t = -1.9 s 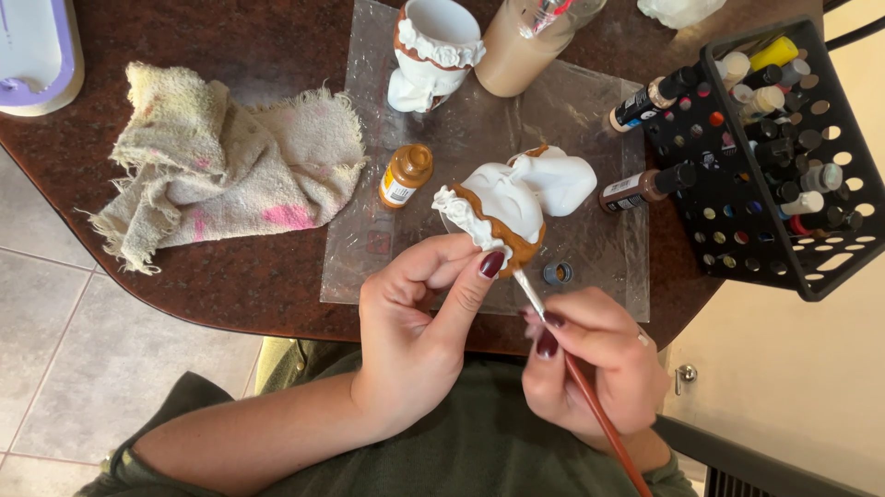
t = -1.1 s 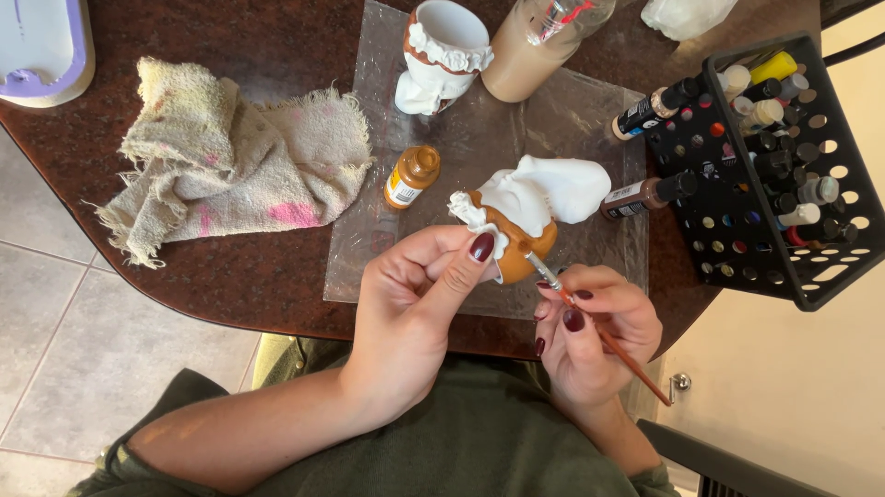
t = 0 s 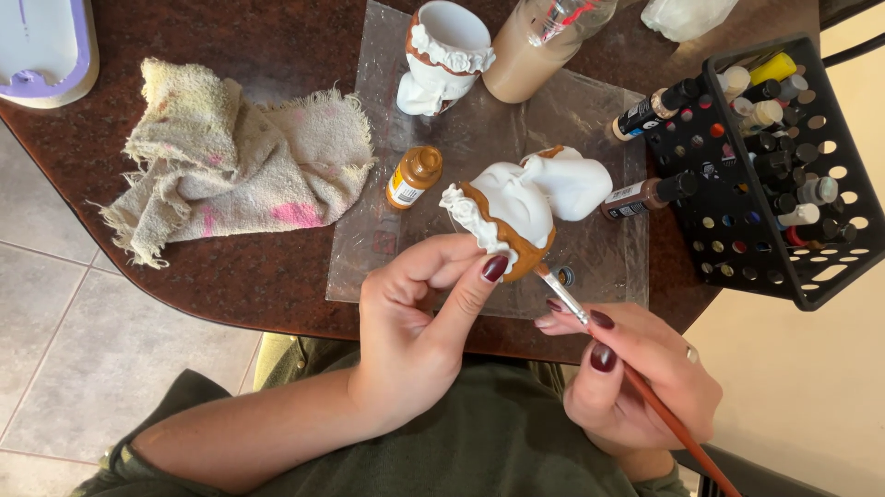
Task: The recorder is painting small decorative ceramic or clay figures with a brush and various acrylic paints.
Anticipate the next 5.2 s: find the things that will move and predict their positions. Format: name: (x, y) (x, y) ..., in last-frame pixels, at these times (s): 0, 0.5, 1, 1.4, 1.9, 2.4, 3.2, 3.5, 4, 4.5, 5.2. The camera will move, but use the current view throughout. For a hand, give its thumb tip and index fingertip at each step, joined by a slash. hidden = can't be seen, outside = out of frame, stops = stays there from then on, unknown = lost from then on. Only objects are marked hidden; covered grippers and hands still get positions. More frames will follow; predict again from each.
paintbrush with red-brown handle: (639, 382) (588, 380) (598, 385) (601, 382) (593, 386) (590, 387) (582, 385) (580, 381) (571, 379) (558, 386) (597, 393)
left hand: (491, 272)/(496, 250) (493, 277)/(495, 252) (497, 280)/(499, 257) (497, 282)/(497, 259) (498, 283)/(499, 262) (498, 281)/(502, 255) (498, 277)/(500, 251) (495, 276)/(499, 252) (494, 274)/(498, 249) (492, 271)/(497, 252) (473, 263)/(482, 242)
right hand: (594, 343)/(609, 318) (554, 340)/(581, 325) (561, 348)/(587, 329) (562, 350)/(589, 332) (557, 342)/(585, 329) (547, 342)/(577, 330) (542, 339)/(565, 326) (544, 334)/(564, 321) (537, 332)/(552, 319) (525, 342)/(540, 326) (555, 354)/(572, 337)

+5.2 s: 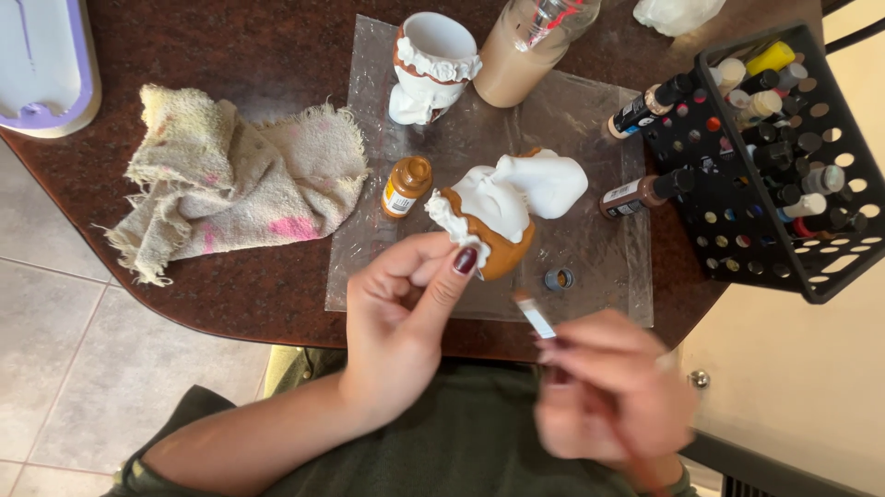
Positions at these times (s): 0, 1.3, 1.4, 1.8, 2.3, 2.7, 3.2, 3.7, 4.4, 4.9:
paintbrush with red-brown handle: (590, 393) (580, 396) (598, 398) (615, 378) (585, 390) (566, 394) (701, 378) (611, 397) (598, 391) (578, 396)
left hand: (464, 269)/(472, 248) (460, 274)/(464, 259) (457, 267)/(465, 252) (444, 247)/(471, 246) (447, 251)/(473, 242) (446, 257)/(467, 247) (436, 229)/(472, 225) (436, 229)/(467, 212) (431, 224)/(466, 207) (432, 230)/(462, 214)
right hand: (548, 356)/(563, 339) (542, 347)/(558, 332) (558, 353)/(572, 335) (568, 328)/(581, 304) (542, 344)/(556, 331) (534, 344)/(549, 331) (646, 326)/(646, 310) (572, 344)/(581, 322) (557, 350)/(564, 324) (544, 352)/(553, 326)

